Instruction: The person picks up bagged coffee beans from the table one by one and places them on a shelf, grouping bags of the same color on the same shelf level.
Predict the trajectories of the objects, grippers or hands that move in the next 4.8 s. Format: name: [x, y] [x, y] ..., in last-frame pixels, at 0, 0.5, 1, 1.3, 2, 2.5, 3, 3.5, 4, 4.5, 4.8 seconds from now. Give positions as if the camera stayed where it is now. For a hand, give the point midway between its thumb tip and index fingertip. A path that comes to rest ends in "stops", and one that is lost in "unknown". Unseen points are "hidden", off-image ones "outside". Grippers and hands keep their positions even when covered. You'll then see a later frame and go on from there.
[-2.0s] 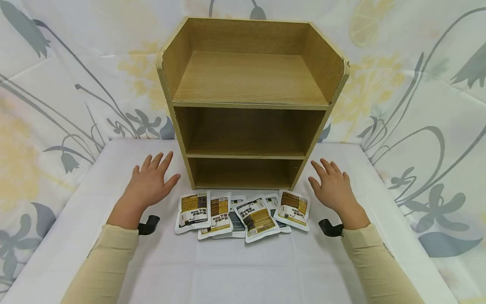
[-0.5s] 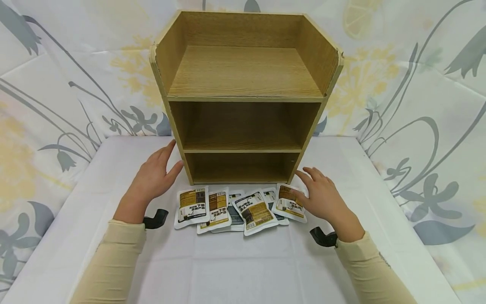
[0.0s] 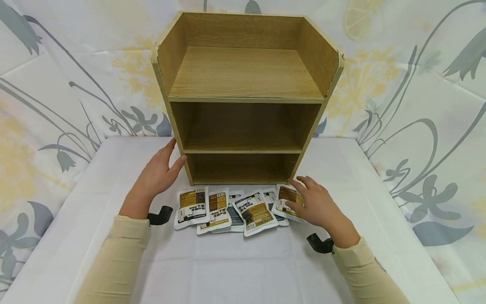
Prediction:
white and brown coffee bean bag: [289, 203] [289, 203] [289, 203] [289, 203] [290, 204] [290, 205] [290, 196] [289, 191] [293, 182] [291, 175] [289, 169]
left hand: [183, 146] [188, 143] [189, 140] [190, 138] [191, 137] [191, 148] [191, 150] stops
right hand: [289, 191] [285, 200] [285, 206] [284, 207] [283, 213] [285, 212] [289, 198] [294, 189] [297, 181] [299, 170] [299, 164]

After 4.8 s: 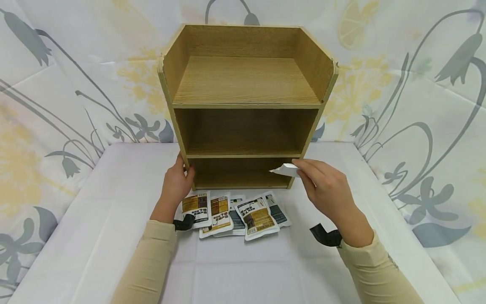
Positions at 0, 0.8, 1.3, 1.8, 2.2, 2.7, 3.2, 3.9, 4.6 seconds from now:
white and brown coffee bean bag: [289, 171] [289, 149] [294, 137] [296, 122] [295, 111] [288, 101] [283, 100] [279, 95] [279, 85]
right hand: [298, 166] [303, 147] [311, 134] [316, 121] [317, 111] [306, 100] [293, 101] [279, 105] [276, 94]

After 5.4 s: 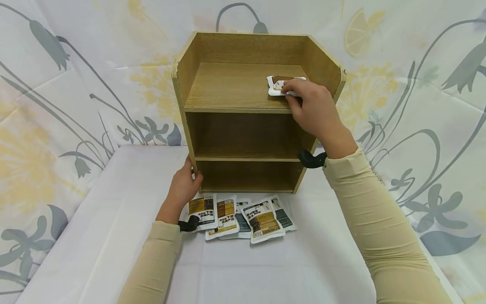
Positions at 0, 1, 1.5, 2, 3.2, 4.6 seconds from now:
right hand: [287, 94] [294, 111] [290, 135] [283, 157] [274, 197] [263, 230]

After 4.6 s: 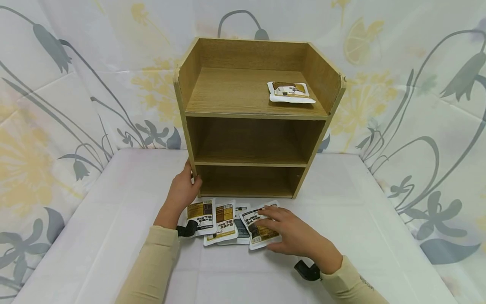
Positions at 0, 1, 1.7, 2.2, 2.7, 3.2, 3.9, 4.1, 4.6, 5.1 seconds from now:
white and brown coffee bean bag: [260, 226] [260, 227] [259, 223] [260, 219] [259, 214] [258, 209] [257, 199] [255, 194] [252, 184] [249, 174]
right hand: [262, 235] [260, 239] [261, 235] [262, 222] [265, 213] [266, 205] [263, 193] [264, 188] [264, 179] [265, 169]

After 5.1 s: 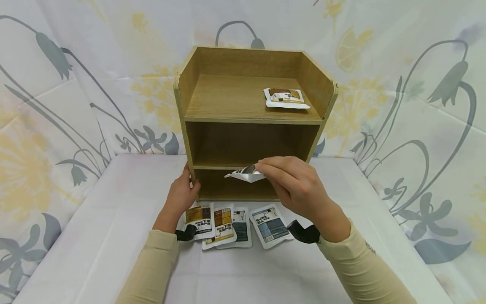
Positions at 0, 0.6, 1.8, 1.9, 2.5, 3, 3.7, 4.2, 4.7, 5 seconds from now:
white and brown coffee bean bag: [248, 174] [242, 155] [238, 109] [238, 107] [232, 105] [229, 105] [228, 99] [227, 96] stops
right hand: [263, 170] [259, 153] [253, 108] [252, 107] [238, 105] [230, 106] [226, 104] [224, 100] stops

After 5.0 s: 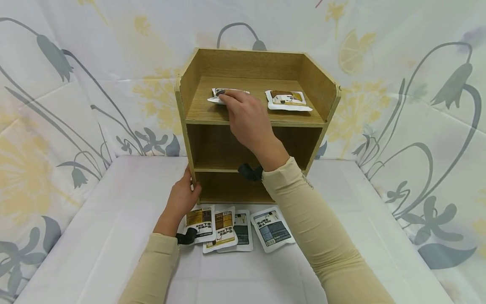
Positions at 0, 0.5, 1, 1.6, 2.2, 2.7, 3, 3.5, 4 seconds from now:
right hand: [225, 101] [227, 112] [229, 128] [220, 156] [217, 175] [214, 188] [213, 196] [214, 212] [216, 225]

